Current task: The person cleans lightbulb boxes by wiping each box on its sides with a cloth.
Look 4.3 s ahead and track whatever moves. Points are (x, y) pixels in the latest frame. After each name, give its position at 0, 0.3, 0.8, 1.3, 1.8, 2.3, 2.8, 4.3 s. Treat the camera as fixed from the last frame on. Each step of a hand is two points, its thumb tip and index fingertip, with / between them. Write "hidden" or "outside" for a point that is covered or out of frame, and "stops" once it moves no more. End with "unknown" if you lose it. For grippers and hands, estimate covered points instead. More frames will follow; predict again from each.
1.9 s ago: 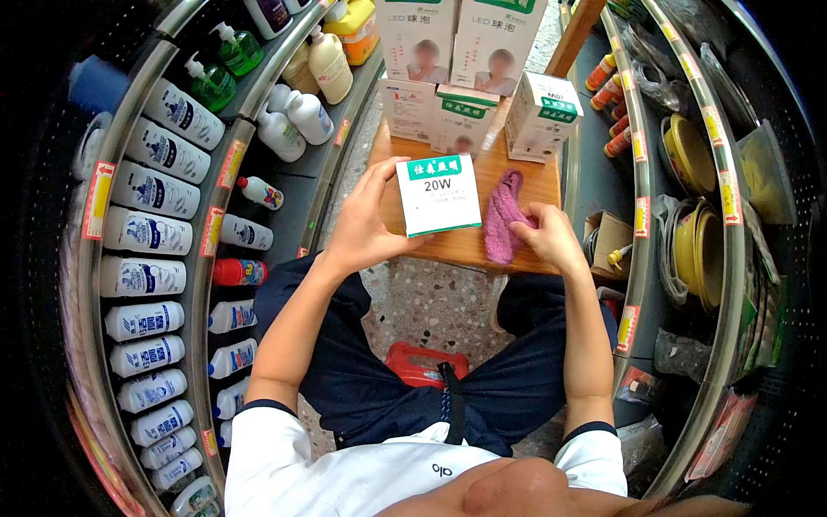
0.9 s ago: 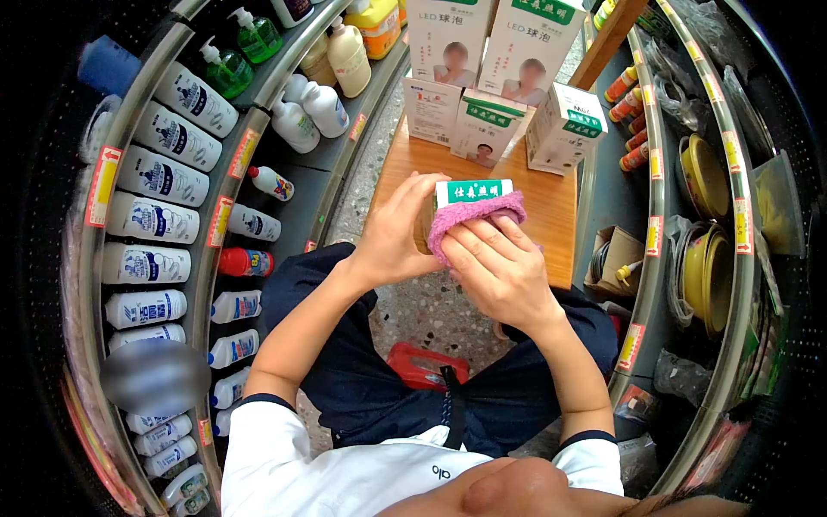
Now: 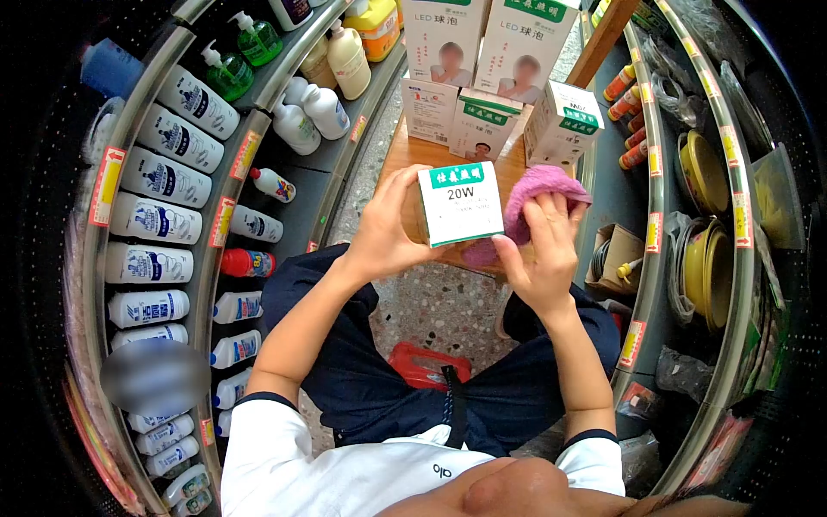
white and green LED bulb box: (460, 203) (449, 192) (432, 186) (419, 211) (420, 218) (426, 220) (447, 227) (451, 226)
purple cloth: (536, 203) (495, 230) (534, 206) (529, 223) (514, 221) (525, 238) (494, 191) (481, 199)
left hand: (443, 241)/(428, 169) (437, 229)/(413, 159) (427, 226)/(400, 151) (383, 208)/(396, 170) (388, 212)/(400, 178) (406, 191)/(407, 177) (440, 201)/(423, 173) (443, 201)/(434, 170)
right hand: (489, 240)/(519, 196) (441, 289)/(451, 248) (494, 240)/(516, 203) (571, 207)/(569, 197) (535, 226)/(542, 203) (552, 229)/(548, 194) (489, 214)/(476, 191) (485, 225)/(471, 206)

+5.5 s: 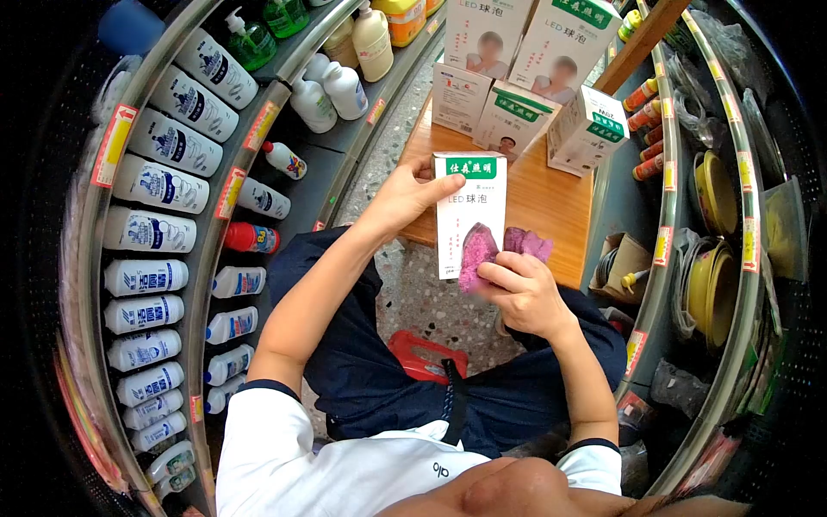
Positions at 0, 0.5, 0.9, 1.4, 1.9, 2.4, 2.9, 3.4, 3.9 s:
white and green LED bulb box: (469, 215) (472, 209) (466, 207) (471, 209) (471, 208) (470, 204) (472, 204) (450, 178) (470, 197)
purple cloth: (498, 252) (484, 211) (487, 178) (491, 170) (474, 179) (469, 215) (485, 249) (513, 265) (505, 200)
left hand: (464, 178)/(453, 168) (470, 184)/(450, 157) (468, 188)/(443, 149) (477, 204)/(452, 151) (466, 211)/(454, 153) (449, 163)/(451, 149) (448, 158)/(452, 151) (421, 130)/(425, 133) (473, 167)/(448, 139)
right hand: (489, 299)/(483, 290) (488, 253)/(475, 235) (482, 224)/(472, 200) (484, 213)/(476, 185) (476, 227)/(462, 203) (470, 259)/(458, 242) (471, 288)/(466, 276) (520, 259)/(518, 244) (514, 189)/(511, 173)

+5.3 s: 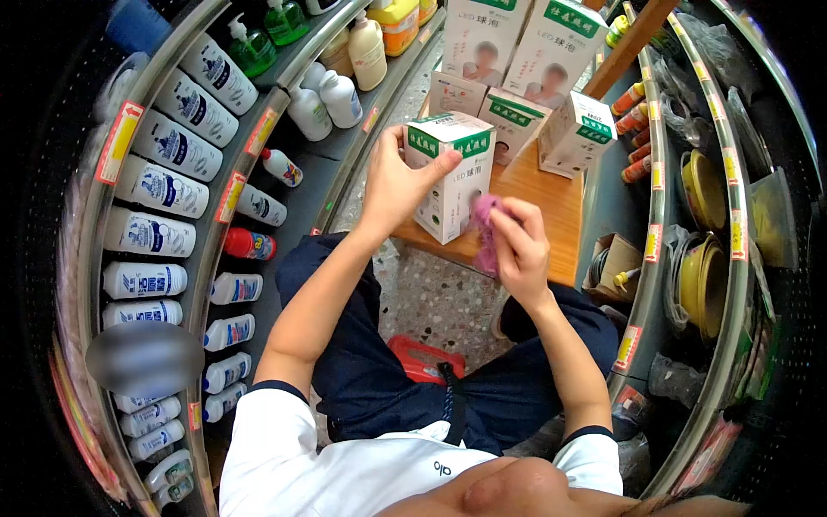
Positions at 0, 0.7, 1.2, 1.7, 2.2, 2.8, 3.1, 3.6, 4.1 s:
white and green LED bulb box: (450, 176) (475, 186) (466, 198) (465, 203) (464, 202) (471, 200) stops
purple cloth: (486, 230) (511, 206) (517, 178) (490, 191) (513, 237) (488, 201) (507, 167) (474, 217) (513, 235)
left hand: (456, 156)/(414, 132) (446, 167)/(446, 144) (446, 175)/(430, 141) (445, 175)/(437, 154) (442, 174)/(435, 156) (452, 181)/(440, 151) (457, 187)/(443, 152) (449, 182)/(436, 155) (450, 180)/(437, 154)
right hand: (495, 231)/(490, 212) (514, 185)/(512, 163) (521, 188)/(520, 165) (499, 217)/(491, 192) (490, 276)/(476, 257) (501, 228)/(490, 203) (513, 190)/(505, 165) (488, 243)/(476, 221) (483, 278)/(471, 262)

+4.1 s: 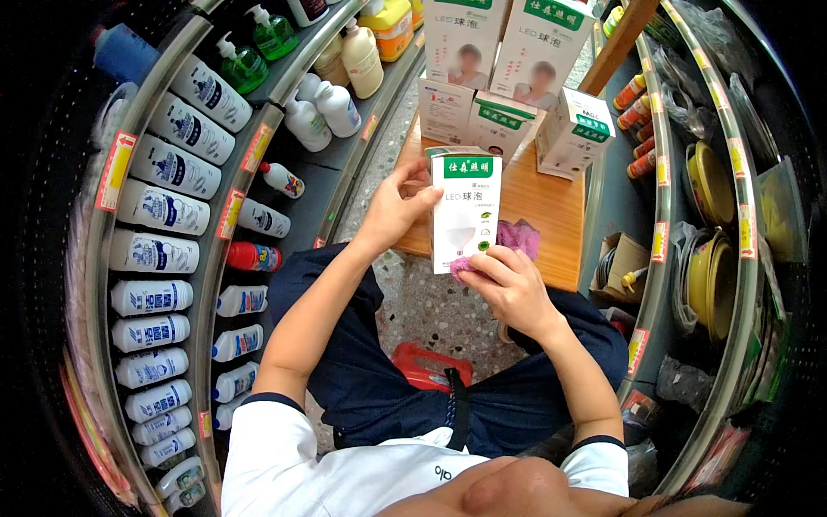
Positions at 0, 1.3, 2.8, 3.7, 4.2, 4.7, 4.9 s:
purple cloth: (507, 244) (465, 208) (464, 211) (463, 226) (510, 239) (515, 236) (514, 222)
left hand: (440, 190)/(428, 163) (449, 202)/(437, 171) (466, 241)/(435, 164) (452, 244)/(435, 163) (442, 205)/(443, 168) (444, 217)/(438, 175) (445, 215)/(430, 162)
right hand: (477, 289)/(464, 273) (478, 235)/(463, 213) (477, 235)/(466, 211) (482, 247)/(468, 229) (515, 224)/(511, 218) (513, 220)/(510, 212) (524, 215)/(515, 199)

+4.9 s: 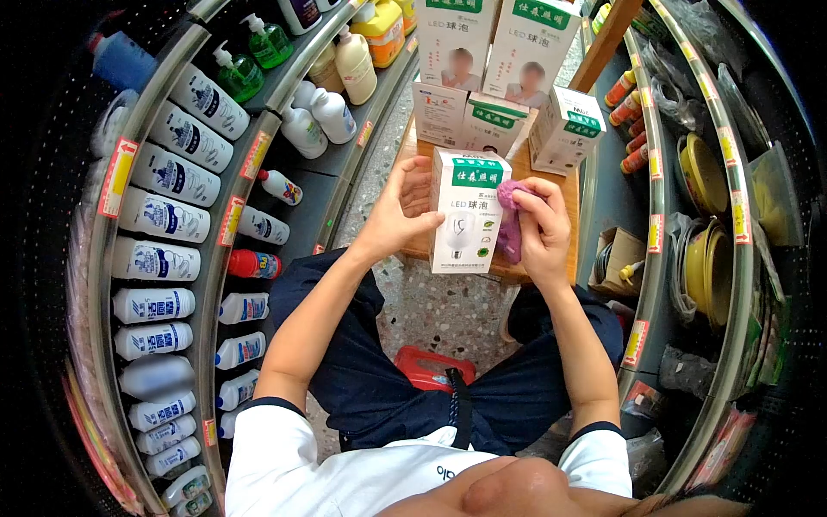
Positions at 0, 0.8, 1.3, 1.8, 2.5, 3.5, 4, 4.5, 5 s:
purple cloth: (510, 217) (522, 237) (523, 239) (497, 187) (474, 214) (472, 217) (489, 169) (478, 179) (463, 209)
left hand: (443, 213)/(426, 162) (444, 210)/(424, 163) (445, 212)/(427, 165) (450, 214)/(432, 162) (443, 210)/(420, 163) (452, 210)/(424, 159) (458, 218)/(436, 161) (458, 224)/(438, 163) (454, 219)/(432, 163)
right hand: (519, 210)/(510, 194) (502, 269)/(488, 253) (499, 275)/(485, 260) (500, 210)/(491, 187) (489, 234)/(474, 216) (486, 238)/(473, 221) (493, 191)/(483, 168) (486, 205)/(472, 182) (476, 234)/(463, 215)

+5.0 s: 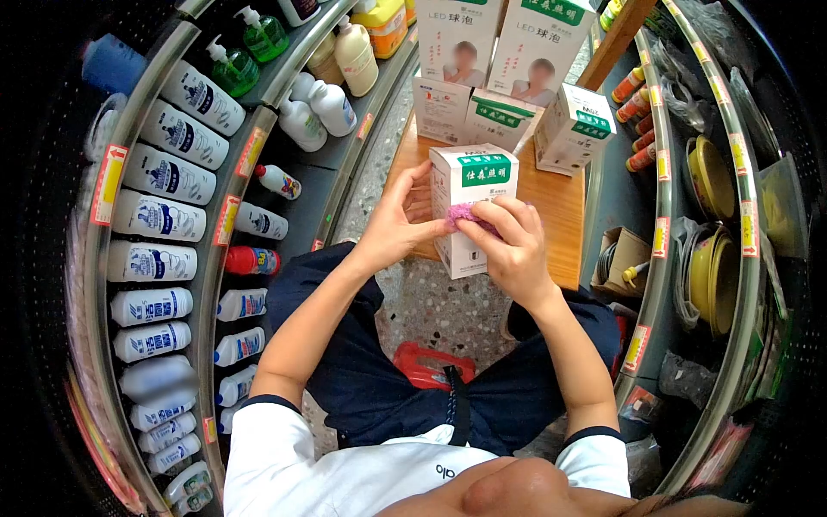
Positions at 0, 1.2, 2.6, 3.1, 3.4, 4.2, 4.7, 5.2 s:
purple cloth: (464, 215) (507, 253) (511, 230) (516, 222) (516, 179) (523, 235) (525, 241) (507, 185)
left hand: (454, 224)/(432, 163) (455, 201)/(426, 160) (446, 218)/(438, 170) (440, 221)/(421, 171) (442, 219)/(426, 167) (437, 212)/(429, 176) (440, 214)/(424, 172) (447, 222)/(432, 166)
right hand: (477, 240)/(464, 220) (467, 294)/(460, 283) (513, 211)/(511, 183) (520, 207)/(519, 180) (525, 199)/(515, 177) (504, 263)/(491, 244) (502, 277)/(488, 261) (512, 206)/(506, 184)

